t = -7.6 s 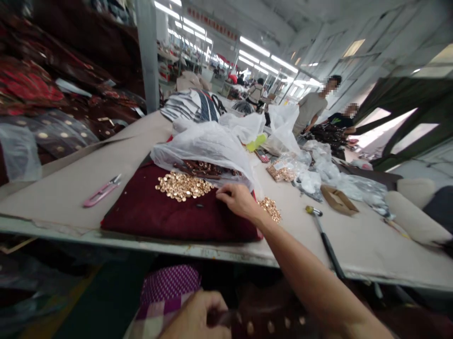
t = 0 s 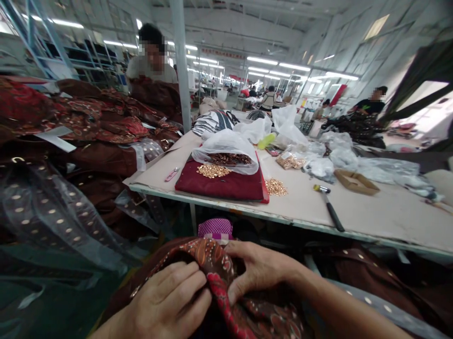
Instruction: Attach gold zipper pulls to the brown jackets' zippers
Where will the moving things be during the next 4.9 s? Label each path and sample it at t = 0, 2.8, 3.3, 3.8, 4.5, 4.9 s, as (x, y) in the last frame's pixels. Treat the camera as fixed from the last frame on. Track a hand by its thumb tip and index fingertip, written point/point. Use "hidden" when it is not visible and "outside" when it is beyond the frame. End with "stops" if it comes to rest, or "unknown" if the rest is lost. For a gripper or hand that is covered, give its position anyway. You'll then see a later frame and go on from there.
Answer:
brown leather bag with gold zipper and patterned lining: (209, 292) hidden (205, 224) (207, 243) (215, 239) (225, 236)
brown leather zipper pull with gold ring: hidden hidden (208, 206) (205, 222) hidden hidden
right hand: (225, 305)/(212, 267) (231, 163)/(231, 165) (217, 203)/(225, 212) (215, 223)/(222, 230) (229, 227)/(229, 216) (223, 230)/(226, 226)

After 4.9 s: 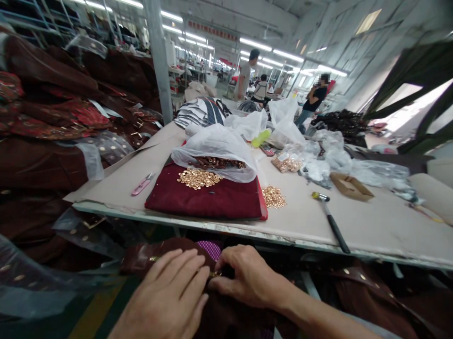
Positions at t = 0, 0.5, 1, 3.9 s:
brown leather bag with gold zipper and patterned lining: (216, 306) (223, 233) (231, 231) (219, 235)
left hand: (195, 288)/(207, 268) (218, 198)/(223, 195) (218, 208)/(230, 200) (169, 207)/(166, 210)
right hand: (212, 285)/(216, 275) (226, 196)/(229, 196) (237, 205)/(229, 203) (277, 199)/(277, 207)

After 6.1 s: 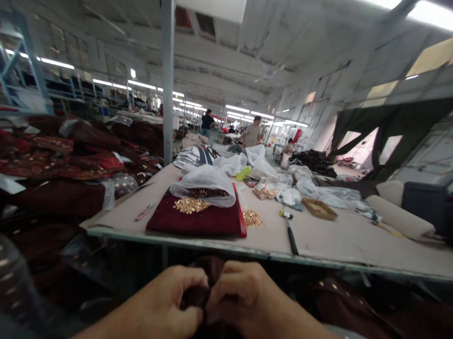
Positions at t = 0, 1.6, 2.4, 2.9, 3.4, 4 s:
brown leather bag with gold zipper and patterned lining: (209, 306) (254, 299) hidden hidden (221, 272) (242, 277)
left hand: (198, 322)/(204, 318) (213, 280)/(225, 272) unknown
right hand: (205, 324)/(207, 327) (247, 275)/(252, 290) (213, 222)/(209, 223) (189, 211)/(187, 214) (191, 214)/(189, 216) (224, 286)/(218, 284)

